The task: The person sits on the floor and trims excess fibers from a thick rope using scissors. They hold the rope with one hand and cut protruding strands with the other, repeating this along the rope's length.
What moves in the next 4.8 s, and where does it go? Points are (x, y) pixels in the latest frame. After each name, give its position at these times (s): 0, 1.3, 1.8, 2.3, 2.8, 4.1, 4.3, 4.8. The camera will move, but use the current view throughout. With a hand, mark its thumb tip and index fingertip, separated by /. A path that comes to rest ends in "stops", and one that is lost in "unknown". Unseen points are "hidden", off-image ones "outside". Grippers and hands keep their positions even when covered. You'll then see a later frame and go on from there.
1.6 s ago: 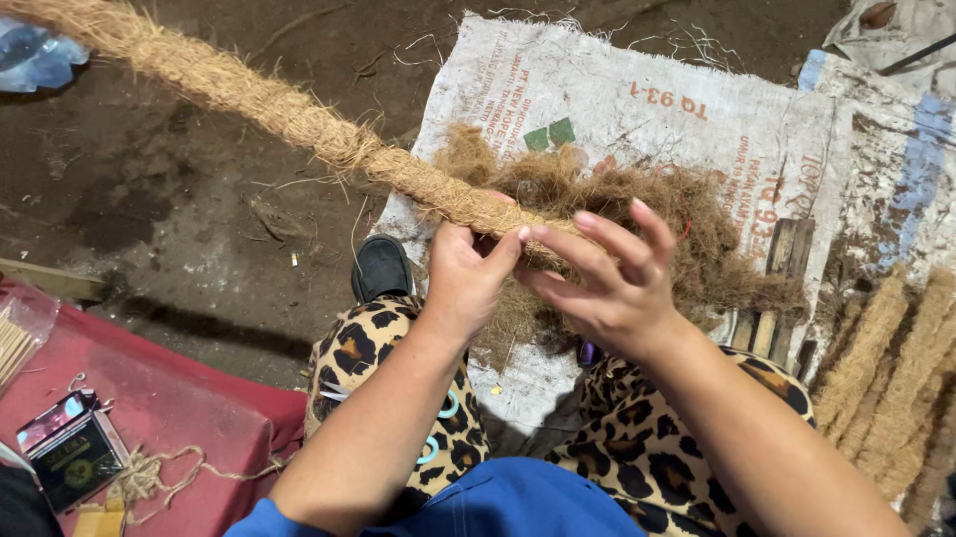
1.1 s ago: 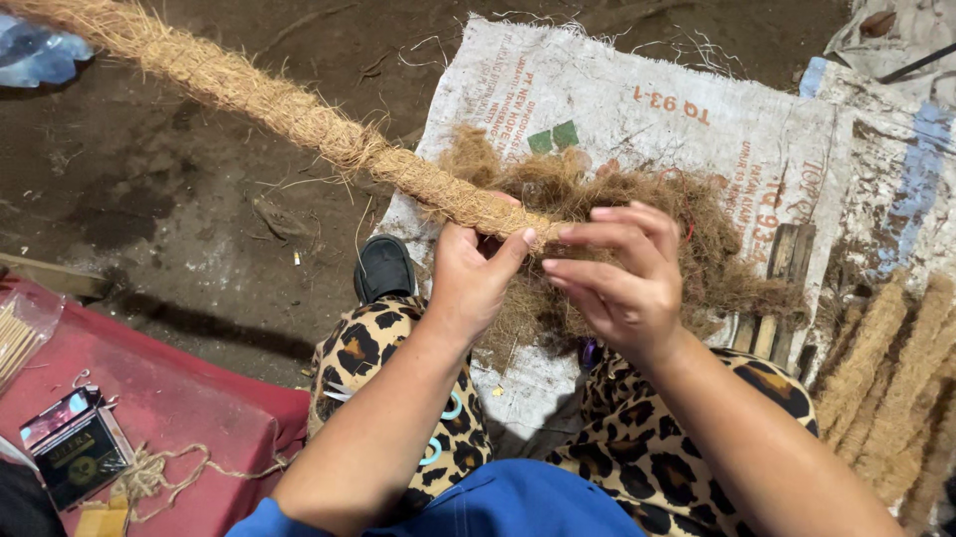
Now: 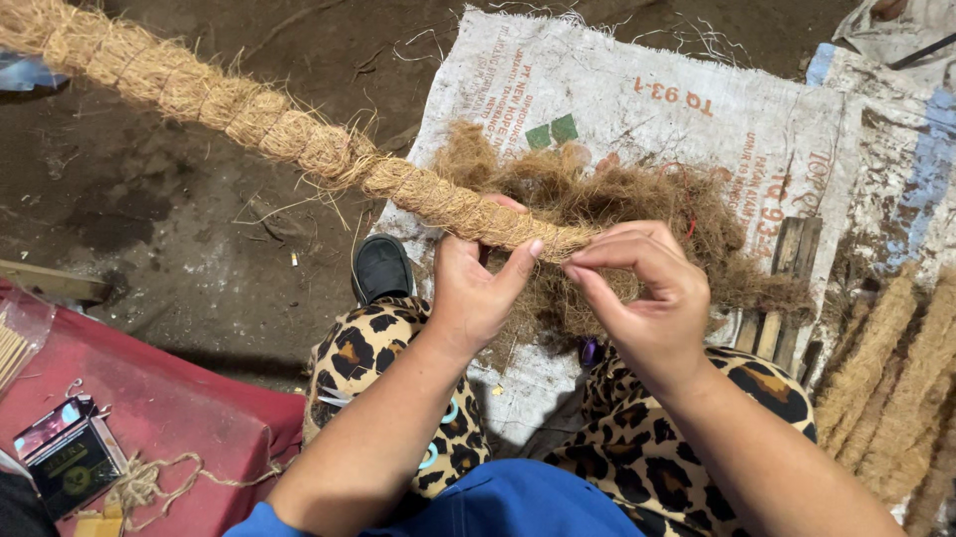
right hand: (572, 270)/(578, 263) (561, 258)/(571, 259) (574, 260)/(571, 257) (573, 258)/(590, 229) (562, 255)/(589, 216) (570, 246)/(595, 213) (573, 245)/(590, 207) (576, 253)/(594, 245)

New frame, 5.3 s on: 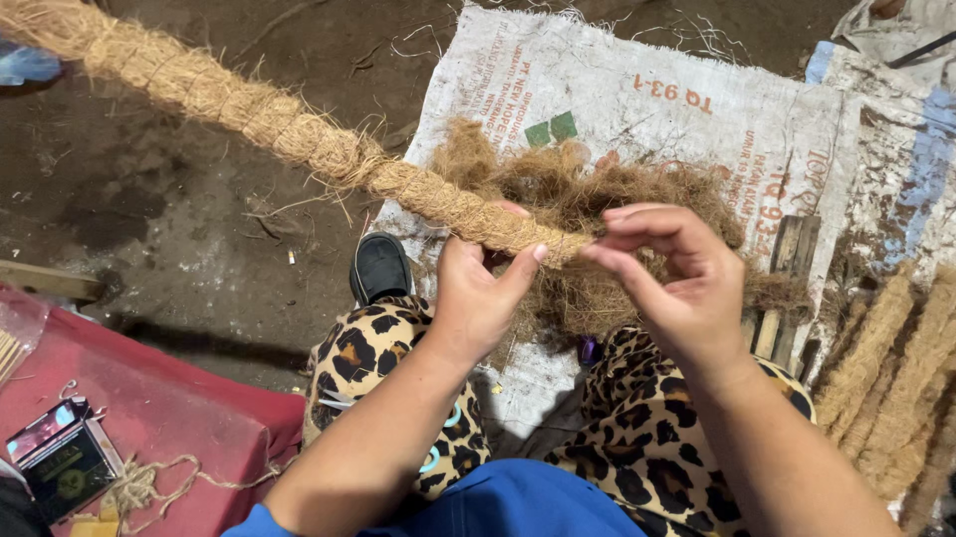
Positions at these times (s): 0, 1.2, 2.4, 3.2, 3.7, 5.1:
coir fiber wrapped pole: (347, 157) (422, 133) (392, 139) (366, 145) (362, 144) (389, 142)
left hand: (542, 251)/(524, 218) (541, 269)/(542, 249) (539, 248)/(534, 232) (539, 247)/(530, 234) (539, 249)/(525, 226) (542, 257)/(532, 246)
right hand: (604, 258)/(614, 231) (563, 276)/(565, 272) (558, 304)/(562, 300) (566, 273)/(579, 263) (565, 273)/(573, 264) (561, 280)/(570, 275)

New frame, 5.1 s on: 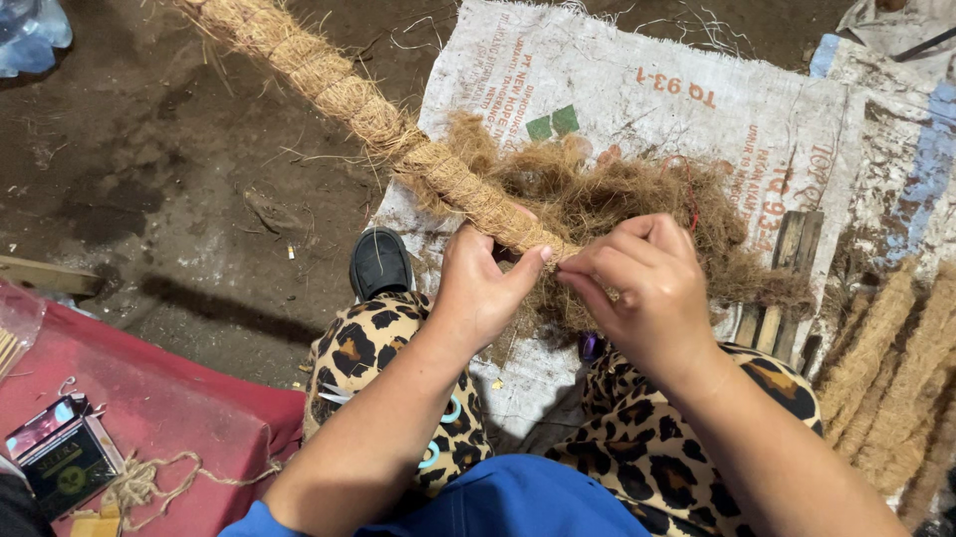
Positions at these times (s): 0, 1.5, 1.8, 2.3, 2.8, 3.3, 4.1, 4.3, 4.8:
coir fiber wrapped pole: (391, 136) (399, 133) (398, 133) (401, 132) (396, 136) (400, 133) (423, 127) (423, 125) (409, 132)
right hand: (564, 276)/(573, 270) (574, 269)/(576, 226) (579, 269)/(576, 228) (578, 270)/(585, 235) (582, 270)/(588, 269) (573, 266)/(575, 263) (561, 268)/(571, 265) (560, 269)/(568, 267) (580, 277)/(591, 270)

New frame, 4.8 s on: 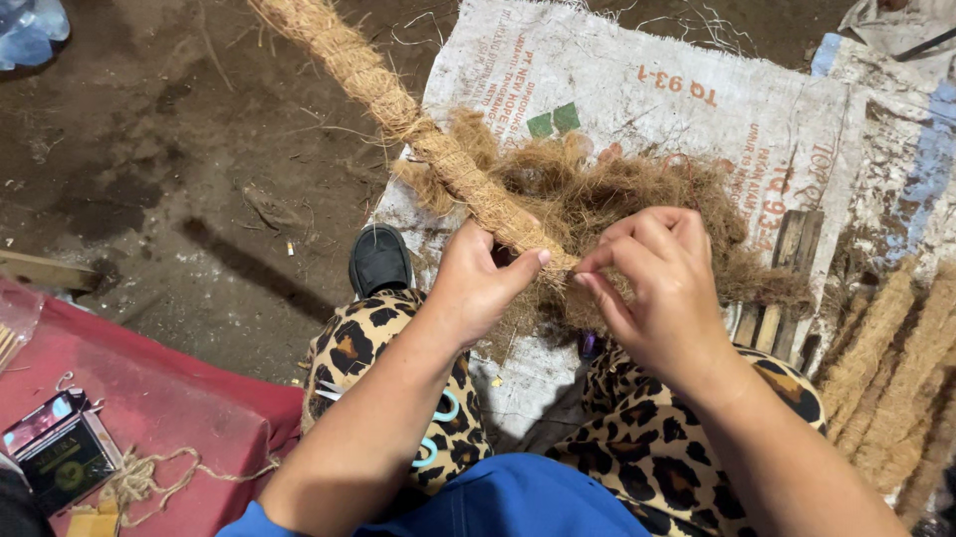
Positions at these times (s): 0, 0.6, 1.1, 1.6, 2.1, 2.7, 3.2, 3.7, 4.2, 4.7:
coir fiber wrapped pole: (412, 128) (403, 129) (400, 128) (400, 129) (401, 128) (403, 129) (407, 130) (407, 132) (406, 135) (384, 134)
right hand: (583, 276)/(595, 269) (580, 276)/(589, 273) (574, 277)/(586, 269) (572, 275)/(580, 264) (570, 279)/(582, 264) (585, 286)/(580, 265) (576, 281)/(589, 266) (586, 275)/(593, 258) (582, 300)/(594, 288) (567, 282)/(582, 272)

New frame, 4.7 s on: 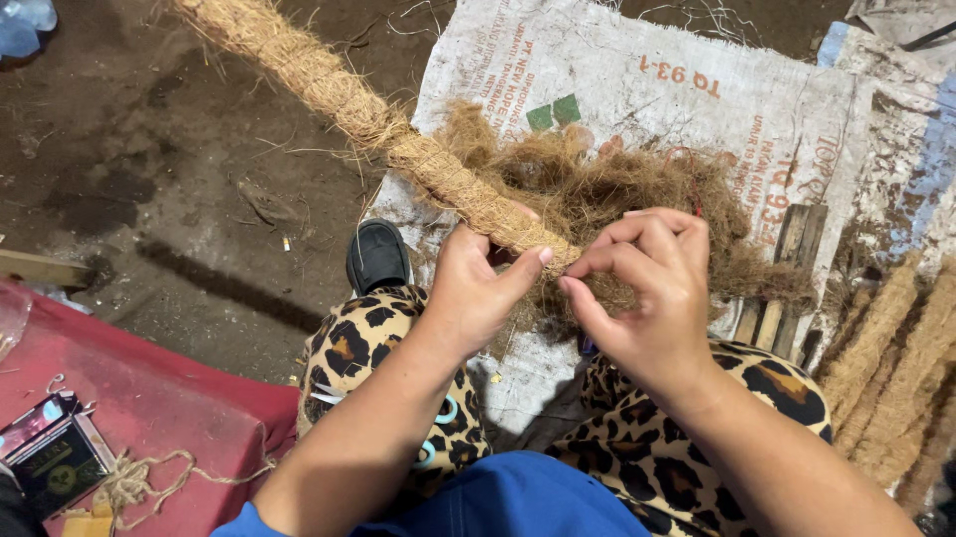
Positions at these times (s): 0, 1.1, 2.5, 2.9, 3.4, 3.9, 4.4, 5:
coir fiber wrapped pole: (382, 131) (383, 131) (411, 130) stops
right hand: (569, 282)/(584, 272) (585, 287)/(595, 283) (592, 278)/(600, 286) (592, 280)/(596, 284) (577, 279)/(593, 280) (577, 284)/(590, 274) (571, 283)/(588, 267) (584, 287)/(579, 272)

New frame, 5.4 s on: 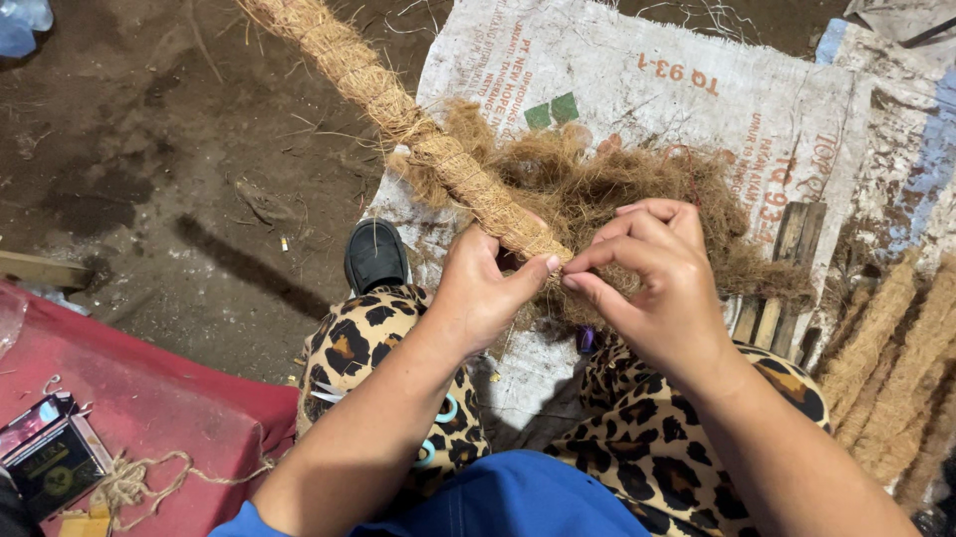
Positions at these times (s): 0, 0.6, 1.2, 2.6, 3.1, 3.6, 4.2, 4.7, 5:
coir fiber wrapped pole: (408, 127) (410, 128) (407, 126) (389, 128) (378, 131) (383, 132) (381, 129) (391, 130) (401, 126)
left hand: (554, 260)/(550, 244) (559, 265)/(553, 252) (563, 260)/(547, 260) (554, 245)/(541, 224) (545, 244)/(536, 226) (547, 245)/(537, 231) (547, 239)/(538, 235) (554, 241)/(539, 213) (556, 253)/(547, 227)
right hand: (569, 283)/(578, 266) (566, 281)/(572, 255) (576, 268)/(585, 259) (603, 255)/(597, 243) (594, 268)/(596, 263) (567, 261)/(576, 258) (566, 282)/(567, 278) (567, 290)/(558, 285) (574, 254)/(578, 259)

